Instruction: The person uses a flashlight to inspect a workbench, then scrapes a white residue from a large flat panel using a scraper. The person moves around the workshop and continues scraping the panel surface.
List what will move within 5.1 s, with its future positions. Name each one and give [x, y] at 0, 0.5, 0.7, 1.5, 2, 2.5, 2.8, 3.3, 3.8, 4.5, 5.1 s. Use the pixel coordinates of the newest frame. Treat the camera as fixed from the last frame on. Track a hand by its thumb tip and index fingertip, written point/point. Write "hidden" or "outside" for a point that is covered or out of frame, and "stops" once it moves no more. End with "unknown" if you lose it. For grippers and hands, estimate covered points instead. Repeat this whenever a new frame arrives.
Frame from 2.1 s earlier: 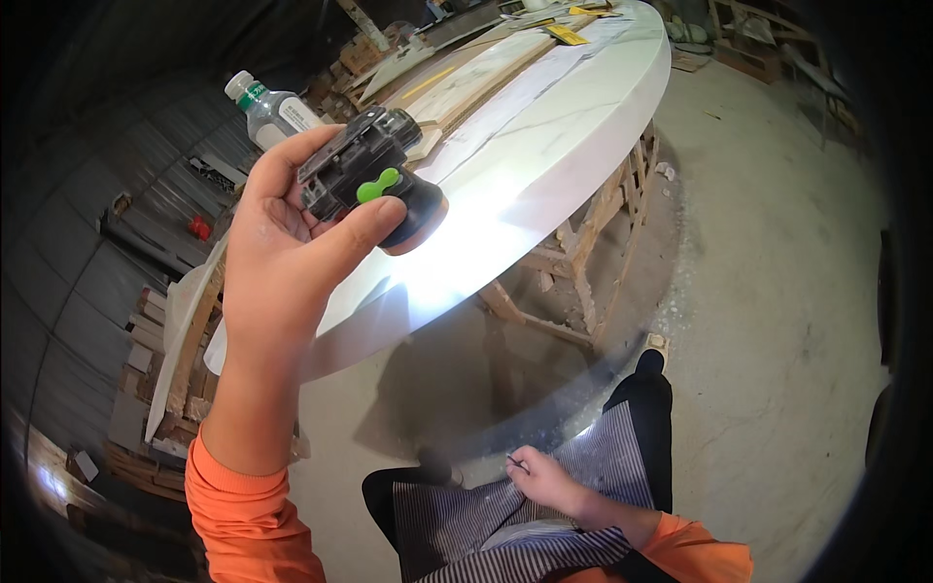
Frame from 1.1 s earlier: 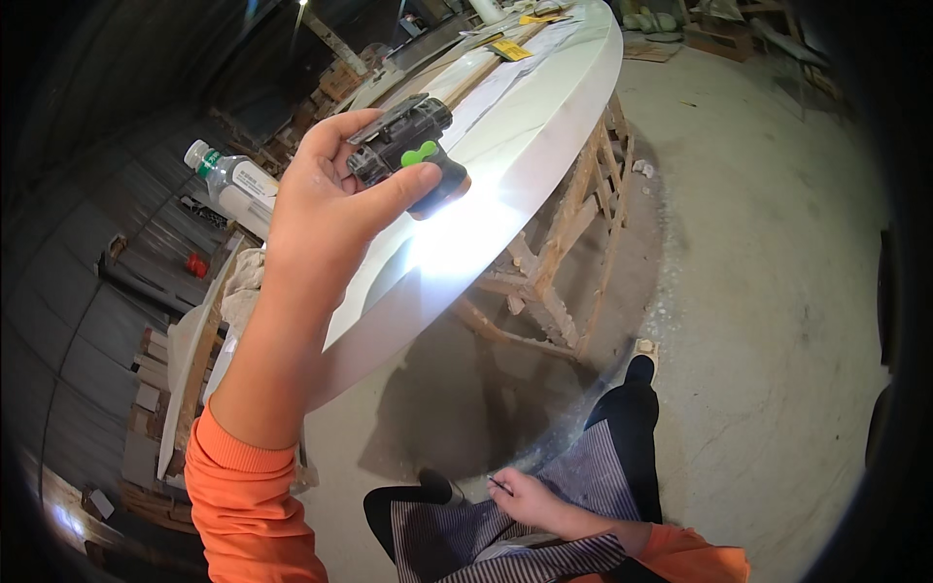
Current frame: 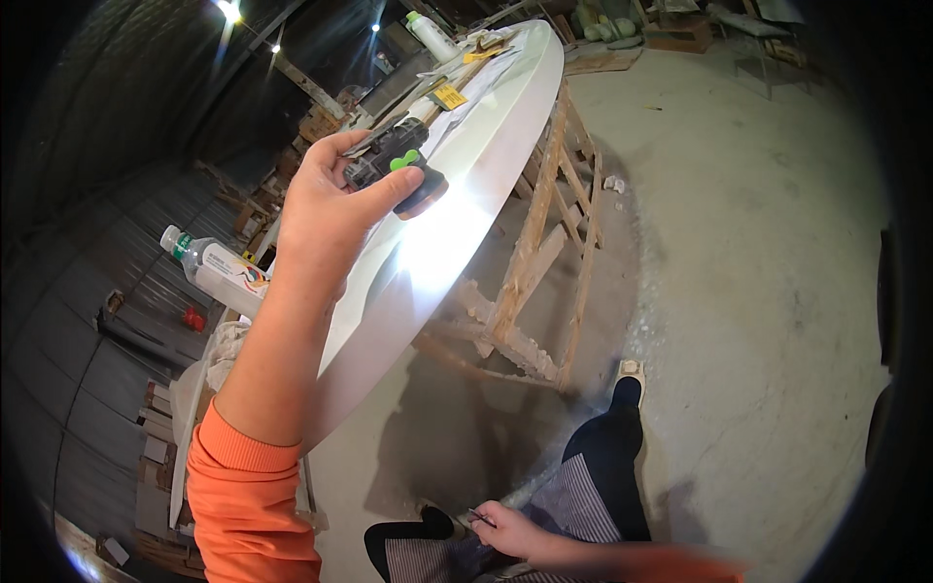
black flashlight with green switch: [397, 165] [449, 514] [485, 474] [591, 406] [652, 47] outside [582, 2] [553, 9] [533, 10] [533, 16] [494, 22]
small thin metal blade: [483, 519] [567, 438] [583, 384] hidden hidden hidden hidden [590, 11] [561, 10] hidden hidden
putty knife with yellow and black handle: hidden hidden hidden [476, 35] [476, 35] [476, 35] [476, 35] [476, 35] [476, 35] [476, 34] [495, 7]
left hand: [422, 172]/[369, 139] [459, 545]/[436, 481] [494, 492]/[469, 455] [603, 416]/[593, 371] [659, 27]/[658, 63] outside/[633, 1] outside/[583, 6] [552, 3]/[550, 19] [532, 4]/[531, 19] [531, 17]/[529, 22] [487, 23]/[491, 27]
right hand: [470, 525]/[471, 520] [558, 452]/[553, 447] [576, 391]/[568, 395] [714, 428]/[700, 441] [845, 164]/[845, 177] [758, 57]/[763, 62] [720, 43]/[726, 44] [595, 9]/[596, 9] [564, 14]/[566, 11] [491, 47]/[485, 54] [511, 13]/[515, 18]

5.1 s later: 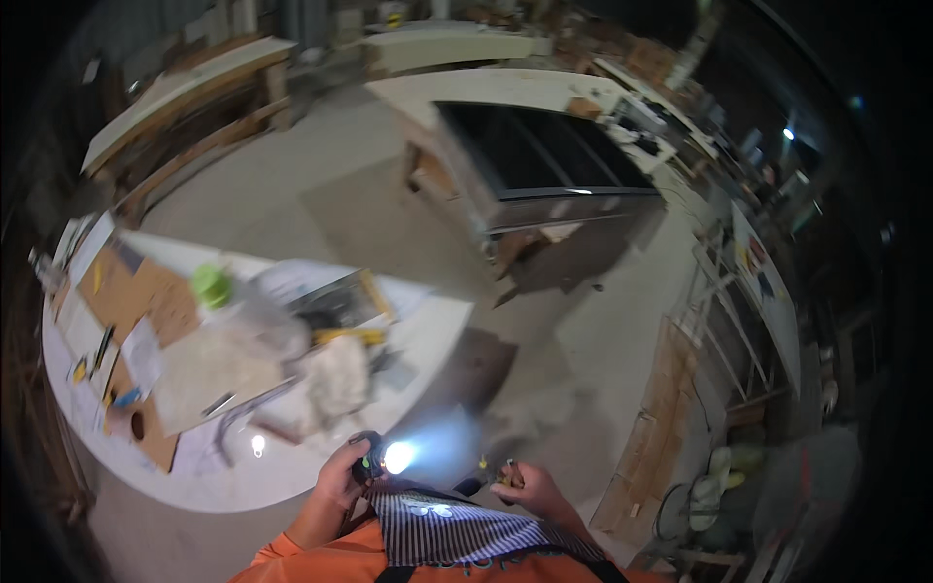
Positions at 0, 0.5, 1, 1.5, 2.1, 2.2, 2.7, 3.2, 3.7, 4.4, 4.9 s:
black flashlight with green switch: [375, 456] [572, 367] [637, 285] [648, 258] [654, 247] [654, 247] [654, 246] [654, 245] [652, 246] [651, 192] [598, 169]
small thin metal blade: hidden hidden [704, 355] [704, 313] [703, 282] [702, 282] [703, 286] [702, 288] [701, 289] [709, 296] [714, 296]
putty knife with yellow and black handle: [483, 475] [657, 407] [696, 336] [698, 297] [697, 270] [696, 270] [696, 273] [696, 275] [695, 275] [702, 281] [708, 283]
left hand: [364, 442]/[376, 441] [566, 353]/[567, 356] [638, 286]/[627, 272] [651, 260]/[638, 248] [660, 246]/[641, 236] [660, 246]/[640, 236] [661, 245]/[642, 235] [660, 245]/[642, 234] [659, 249]/[639, 237] [657, 195]/[640, 176] [603, 171]/[591, 160]
right hand: [490, 489]/[501, 483] [637, 440]/[638, 438] [686, 373]/[684, 374] [691, 331]/[688, 333] [691, 300]/[687, 301] [690, 300]/[686, 301] [690, 304]/[686, 303] [689, 306]/[686, 306] [688, 308]/[685, 306] [694, 313]/[692, 312] [701, 311]/[700, 312]

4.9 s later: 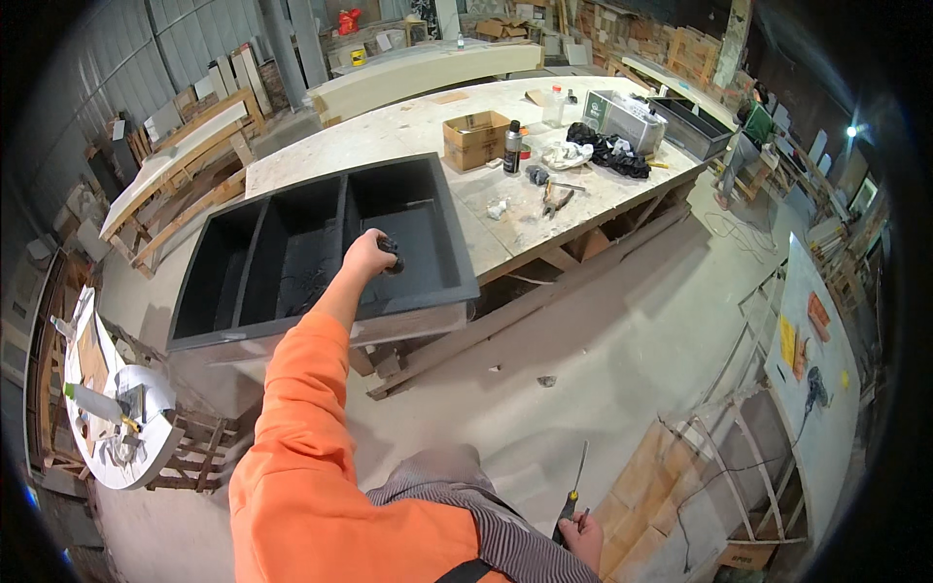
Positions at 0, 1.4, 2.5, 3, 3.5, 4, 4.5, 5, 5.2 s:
small thin metal blade: [585, 516] [722, 237] [682, 166] stops
putty knife with yellow and black handle: [574, 491] [698, 237] [690, 174] [687, 182] [673, 183] stops
grey T-shaped scraper: hidden [668, 137] [668, 137] [663, 138] [690, 168] [684, 159] [689, 166] [688, 166] [682, 165]
left hand: [392, 258]/[381, 239] [691, 246]/[688, 248] [697, 178]/[696, 181] [692, 183]/[692, 187] [682, 188]/[683, 191] stops
right hand: [561, 522]/[563, 521] [706, 253]/[704, 257] [678, 177]/[675, 179] [668, 152]/[664, 147] [703, 182]/[694, 178] [693, 171]/[684, 165] stops

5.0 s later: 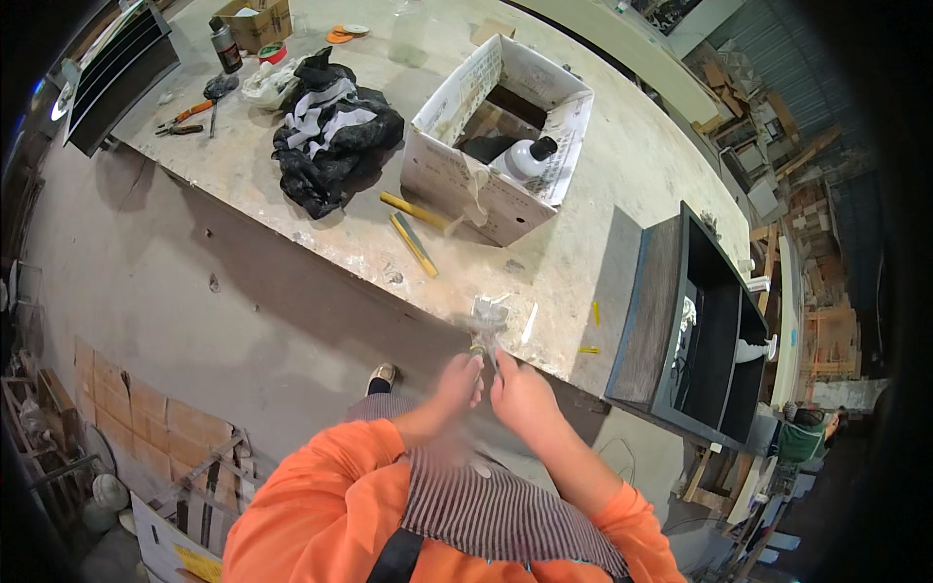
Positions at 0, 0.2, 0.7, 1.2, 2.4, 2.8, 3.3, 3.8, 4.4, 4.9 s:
putty knife with yellow and black handle: [483, 332] [480, 336] [475, 345] [473, 351] [471, 344] [437, 334] [461, 358] [478, 381] [439, 337] [452, 367]
grey T-shaped scraper: [488, 343] [489, 325] [512, 347] [497, 342] [488, 368] [498, 361] [521, 352] [521, 357] [498, 367] [522, 347]
left hand: [480, 357]/[483, 364] [471, 363]/[473, 373] [469, 370]/[462, 377] [470, 370]/[467, 379] [464, 372]/[463, 381] [439, 360]/[444, 365] [443, 383]/[444, 386] [446, 373]/[451, 403] [437, 385]/[432, 361] [441, 385]/[421, 368]
right hand: [493, 378]/[501, 348] [499, 366]/[505, 337] [522, 382]/[531, 352] [498, 392]/[506, 363] [488, 403]/[496, 375] [503, 404]/[507, 377] [516, 407]/[521, 378] [525, 402]/[527, 374] [502, 412]/[507, 380] [509, 412]/[515, 382]

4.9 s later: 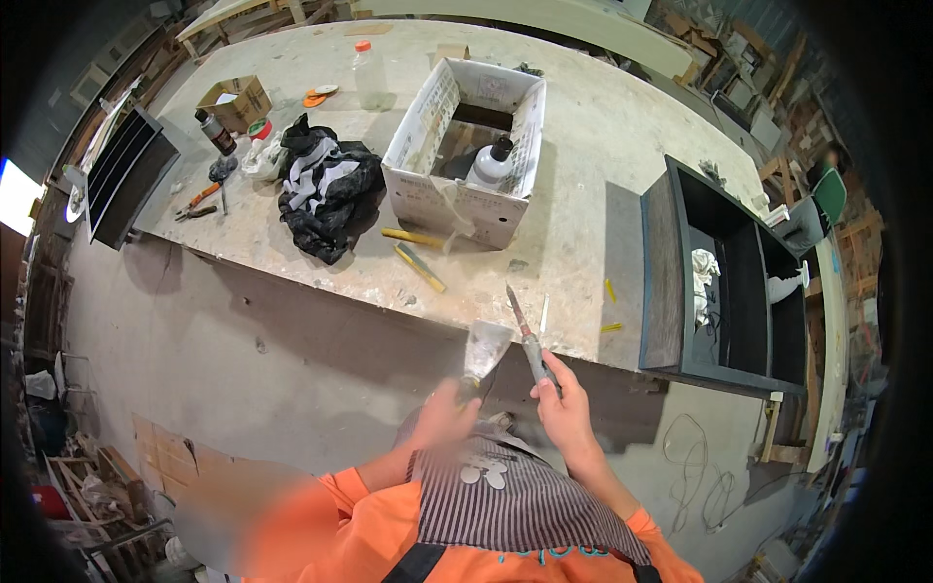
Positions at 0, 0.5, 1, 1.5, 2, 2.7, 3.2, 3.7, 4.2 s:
putty knife with yellow and black handle: [477, 370] [448, 366] [482, 413] [572, 430] [679, 464] [739, 519] [724, 565] outside outside
grey T-shaped scraper: [526, 334] [564, 367] [537, 370] [604, 441] [673, 524] [722, 548] outside outside outside
left hand: [468, 389]/[449, 377] [439, 398]/[432, 374] [441, 422]/[445, 397] [538, 456]/[555, 431] [656, 486]/[663, 472] [731, 521]/[730, 517] [722, 560]/[724, 559] outside outside
right hand: [533, 400]/[535, 371] [604, 400]/[592, 374] [588, 407]/[578, 380] [593, 485]/[606, 466] [666, 535]/[676, 527] [714, 552]/[713, 553] outside outside outside

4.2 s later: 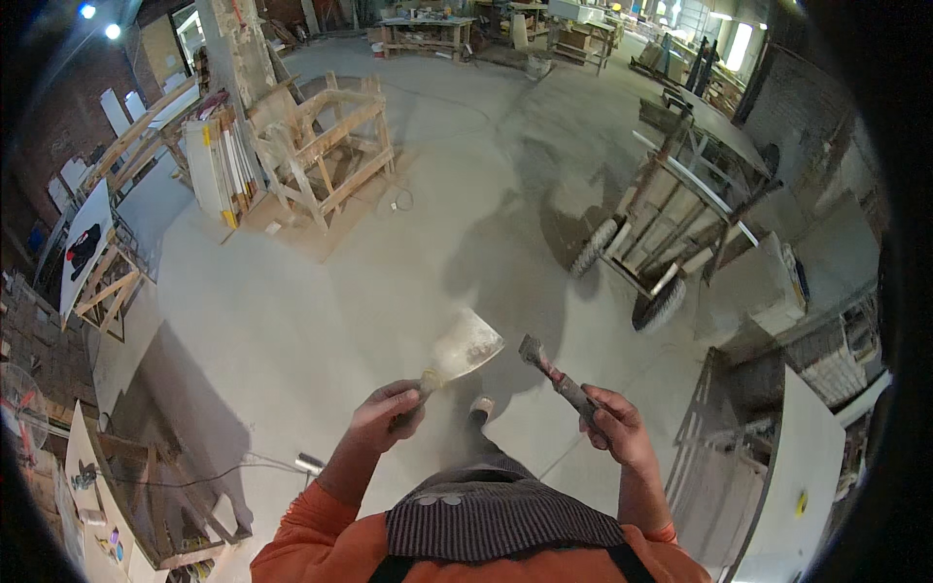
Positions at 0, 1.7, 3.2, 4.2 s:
putty knife with yellow and black handle: [442, 370] [538, 92] [592, 52] [617, 51]
grey T-shaped scraper: [557, 377] [602, 104] [622, 76] [634, 66]
left hand: [410, 389]/[428, 390] [533, 93]/[534, 96] [594, 54]/[592, 55] [618, 52]/[617, 53]
right hand: [596, 410]/[583, 388] [594, 108]/[592, 112] [621, 76]/[621, 79] [634, 66]/[635, 70]

